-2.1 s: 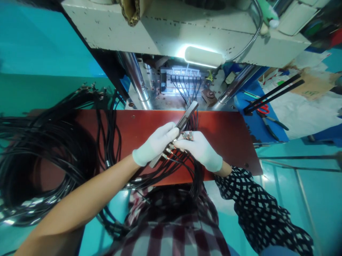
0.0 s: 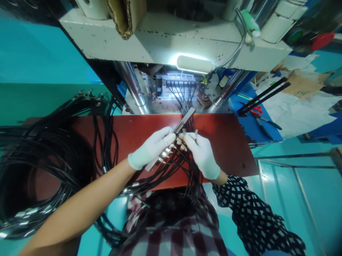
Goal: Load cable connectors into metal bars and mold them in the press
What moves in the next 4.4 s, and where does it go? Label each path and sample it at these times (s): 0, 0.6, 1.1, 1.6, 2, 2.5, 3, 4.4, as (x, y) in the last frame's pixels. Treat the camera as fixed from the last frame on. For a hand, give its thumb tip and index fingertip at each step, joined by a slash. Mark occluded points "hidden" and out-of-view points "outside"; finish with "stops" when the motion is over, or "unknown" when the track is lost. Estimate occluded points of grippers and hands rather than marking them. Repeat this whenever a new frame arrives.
long metal connector bar: (171, 137) (171, 139) (170, 138) (168, 139) (169, 139) (172, 142) (168, 141) (137, 126)
bunch of black cables with bare connectors: (179, 164) (179, 164) (181, 161) (180, 163) (180, 164) (181, 165) (183, 165) (172, 171)
left hand: (177, 134)/(172, 143) (177, 136)/(171, 144) (177, 136)/(172, 144) (175, 135)/(173, 143) (175, 136)/(173, 143) (179, 142)/(170, 148) (175, 138)/(173, 145) (128, 131)/(140, 142)
right hand: (183, 134)/(179, 141) (181, 137)/(184, 141) (193, 145)/(195, 139) (191, 140)/(189, 145) (188, 135)/(189, 142) (186, 138)/(187, 144) (213, 137)/(208, 135) (206, 125)/(201, 123)

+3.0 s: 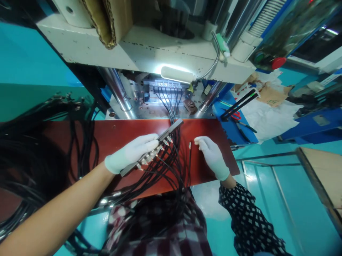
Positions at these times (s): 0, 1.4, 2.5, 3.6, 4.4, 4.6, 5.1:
long metal connector bar: (153, 146) (118, 132) (151, 147) (147, 152) stops
bunch of black cables with bare connectors: (168, 169) (156, 176) (166, 171) (159, 172) (152, 178) stops
left hand: (161, 142)/(159, 149) (108, 136)/(121, 147) (162, 146)/(155, 151) (159, 144)/(153, 151) stops
right hand: (198, 141)/(194, 139) (191, 129)/(187, 128) (173, 134)/(175, 145) (164, 150)/(164, 151) (149, 165)/(151, 168) (152, 163)/(152, 168) (145, 171)/(148, 174)

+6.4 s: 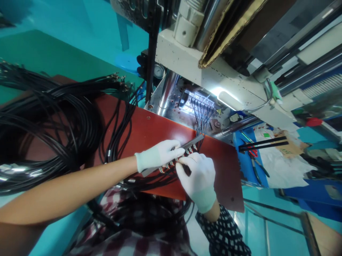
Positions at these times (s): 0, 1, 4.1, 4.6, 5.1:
long metal connector bar: (174, 154) (171, 155) (193, 147) stops
long metal connector bar: (203, 100) (203, 100) hidden hidden (192, 131)
bunch of black cables with bare connectors: (174, 178) (181, 176) (195, 167) stops
bunch of black cables with molded connectors: (201, 124) (201, 124) (197, 132) (215, 158) (147, 141)
left hand: (187, 151)/(177, 155) (188, 151)/(176, 156) (207, 122)/(207, 126) (228, 161)/(218, 172) (148, 104)/(144, 101)
right hand: (180, 162)/(181, 163) (199, 153)/(198, 151) unknown

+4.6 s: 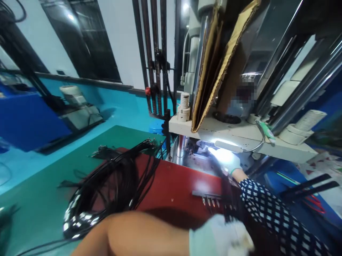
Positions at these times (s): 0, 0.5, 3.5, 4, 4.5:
long metal connector bar: (211, 196) (211, 196) (211, 196) (223, 198) (225, 187)
bunch of black cables with bare connectors: (216, 212) (216, 212) (216, 212) (225, 244) (228, 238)
bunch of black cables with molded connectors: (231, 208) (167, 191) (131, 169) hidden hidden
left hand: (245, 211)/(238, 228) (167, 157)/(164, 155) (117, 183)/(129, 170) (219, 201)/(217, 196) (222, 188)/(220, 188)

